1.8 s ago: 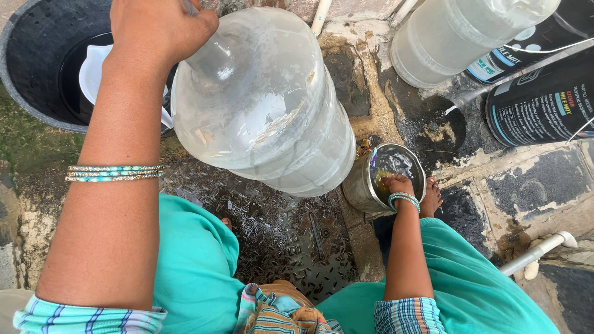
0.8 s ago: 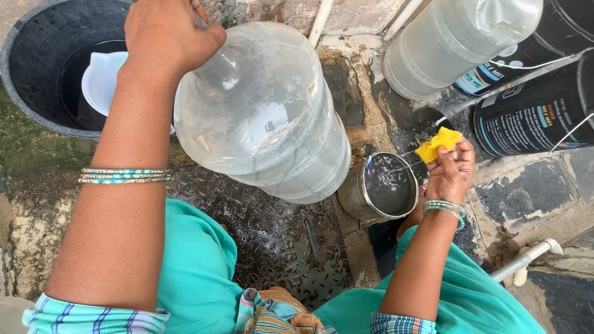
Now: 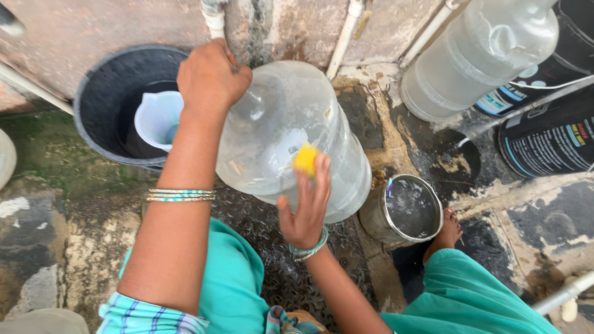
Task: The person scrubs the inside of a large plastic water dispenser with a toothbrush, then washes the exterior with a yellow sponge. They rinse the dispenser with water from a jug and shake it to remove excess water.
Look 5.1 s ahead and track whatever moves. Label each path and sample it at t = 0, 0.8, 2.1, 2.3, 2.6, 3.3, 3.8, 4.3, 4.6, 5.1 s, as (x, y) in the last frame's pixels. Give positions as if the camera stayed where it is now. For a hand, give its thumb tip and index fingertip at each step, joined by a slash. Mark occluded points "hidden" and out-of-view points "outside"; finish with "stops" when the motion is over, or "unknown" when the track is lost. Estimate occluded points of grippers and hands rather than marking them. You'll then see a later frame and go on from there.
large clear plastic water bottle: (292, 142) (286, 138) (279, 141) (278, 144) (281, 139) (286, 139) (291, 140) (298, 143) (298, 140) (297, 137)
yellow sponge: (305, 160) (358, 177) (366, 188) (367, 189) (312, 162) (308, 129) (281, 186) (305, 72) (260, 165) (313, 106)
left hand: (243, 70)/(228, 66) (235, 77)/(218, 71) (226, 77)/(197, 68) (228, 83)/(199, 69) (235, 78)/(205, 65) (245, 74)/(231, 69) (249, 75)/(236, 71) (261, 78)/(251, 72) (266, 78)/(254, 71) (283, 85)/(268, 74)
right hand: (284, 201)/(301, 170) (341, 191)/(363, 180) (383, 190)/(353, 185) (378, 188)/(365, 181) (305, 204)/(329, 172) (300, 170)/(309, 128) (264, 231)/(259, 194) (303, 81)/(302, 75) (244, 235)/(246, 174) (273, 152)/(293, 107)

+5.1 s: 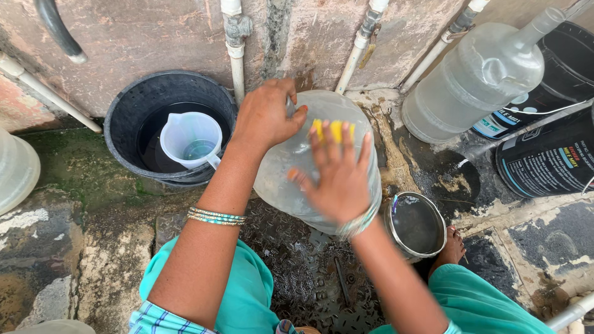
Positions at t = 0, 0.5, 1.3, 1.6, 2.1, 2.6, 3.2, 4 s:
large clear plastic water bottle: (316, 160) (312, 152) (299, 153) (297, 151) (295, 154) (296, 158) (297, 155) (306, 157)
yellow sponge: (332, 131) (359, 176) (374, 197) (322, 190) (332, 180) (341, 169) (354, 176) (306, 201)
left hand: (305, 111)/(290, 101) (288, 102)/(275, 90) (255, 108)/(243, 98) (254, 106)/(240, 97) (253, 105)/(240, 99) (267, 104)/(249, 86) (270, 102)/(249, 84) (280, 96)/(270, 86)
right hand: (293, 173)/(313, 131) (325, 212)/(353, 181) (383, 201)/(375, 194) (306, 229)/(326, 196) (387, 218)/(351, 206) (336, 215)/(341, 176) (342, 217)/(349, 187) (282, 241)/(305, 198)

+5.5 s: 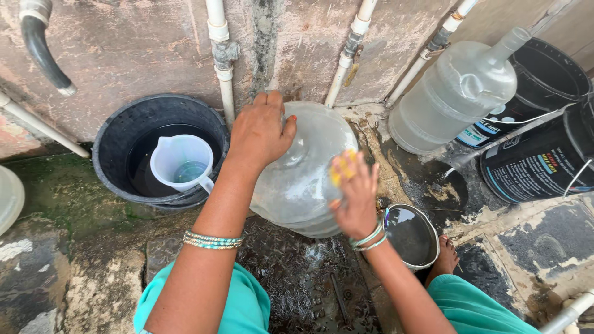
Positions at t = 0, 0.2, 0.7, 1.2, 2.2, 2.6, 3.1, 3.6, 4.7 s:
large clear plastic water bottle: (302, 167) (306, 166) (306, 165) (313, 164) (305, 173) (297, 168) (304, 168) (310, 168) (301, 165)
yellow sponge: (343, 167) (314, 190) (338, 136) (348, 152) (357, 178) (328, 181) (303, 214) (327, 158) (327, 211)
left hand: (290, 119)/(277, 110) (293, 115)/(278, 107) (320, 146)/(316, 133) (330, 155)/(327, 135) (310, 117)/(305, 110) (284, 108)/(278, 104) (295, 109)/(290, 102) (325, 116)/(313, 106) (290, 109)/(281, 102)
right hand: (326, 202)/(332, 160) (294, 238)/(302, 192) (316, 168)/(328, 136) (332, 184)/(345, 150) (353, 216)/(359, 176) (303, 225)/(326, 183) (282, 248)/(290, 212) (286, 194)/(321, 153) (300, 247)/(334, 209)

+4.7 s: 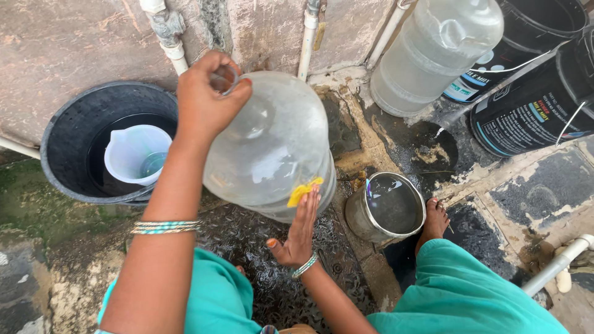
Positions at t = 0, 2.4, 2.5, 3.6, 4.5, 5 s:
yellow sponge: (304, 191) (384, 193) (393, 199) (374, 177) (305, 180) (330, 168)
left hand: (247, 83)/(235, 75) (228, 90)/(225, 84) (233, 88)/(228, 83) (230, 89)/(221, 81) (218, 102)/(210, 95) (218, 109)/(208, 103)
right hand: (279, 233)/(312, 188) (383, 190)/(383, 187) (388, 192)/(393, 194) (378, 172)/(376, 174) (298, 199)/(312, 176) (334, 182)/(333, 164)

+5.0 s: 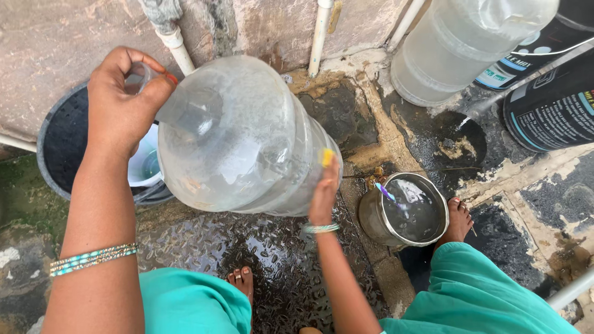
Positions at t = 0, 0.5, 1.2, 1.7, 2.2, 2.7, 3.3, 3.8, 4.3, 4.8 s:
large clear plastic water bottle: (247, 137) (248, 144) (251, 154) (247, 156) (245, 156) (249, 150) (254, 152) (263, 153) (286, 157) (285, 154)
yellow sponge: (327, 158) (341, 194) (321, 153) (335, 179) (340, 172) (262, 200) (239, 201) (285, 79) (232, 150) (302, 165)
left hand: (170, 82)/(157, 74) (175, 87)/(165, 80) (185, 76)/(175, 76) (177, 77)/(171, 78) (181, 87)/(177, 85) (186, 77)/(181, 77) (210, 75)/(204, 76) (259, 90)/(250, 86) (303, 104)/(297, 98) (304, 102)/(297, 91)
right hand: (330, 176)/(333, 152) (346, 194)/(341, 180) (317, 190)/(324, 156) (328, 198)/(341, 176) (339, 183)/(345, 167) (240, 256)/(252, 203) (224, 259)/(219, 209) (299, 78)/(292, 72) (197, 201)/(217, 142) (285, 217)/(286, 170)

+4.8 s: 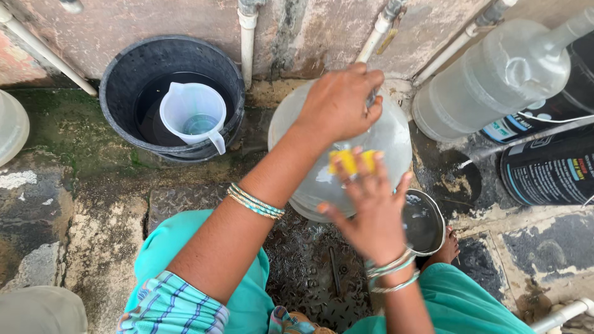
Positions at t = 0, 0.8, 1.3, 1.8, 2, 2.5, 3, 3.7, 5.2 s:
large clear plastic water bottle: (340, 147) (336, 150) (326, 138) (325, 134) (322, 134) (322, 133) (325, 136) (327, 132) (330, 126)
yellow sponge: (354, 161) (356, 178) (305, 190) (332, 150) (329, 148) (332, 147) (336, 149) (341, 148) (344, 151)
left hand: (376, 100)/(371, 89) (372, 95)/(365, 90) (341, 77)/(334, 72) (344, 73)/(334, 66) (337, 70)/(329, 64) (340, 70)/(331, 62) (348, 71)/(338, 63) (352, 69)/(342, 60) (362, 68)/(354, 55)
right hand: (322, 209)/(337, 161) (329, 203)/(336, 176) (287, 209)/(283, 192) (308, 188)/(308, 154) (307, 185)/(306, 153) (322, 190)/(308, 156) (323, 191)/(311, 159) (332, 190)/(319, 159) (342, 175)/(334, 157)

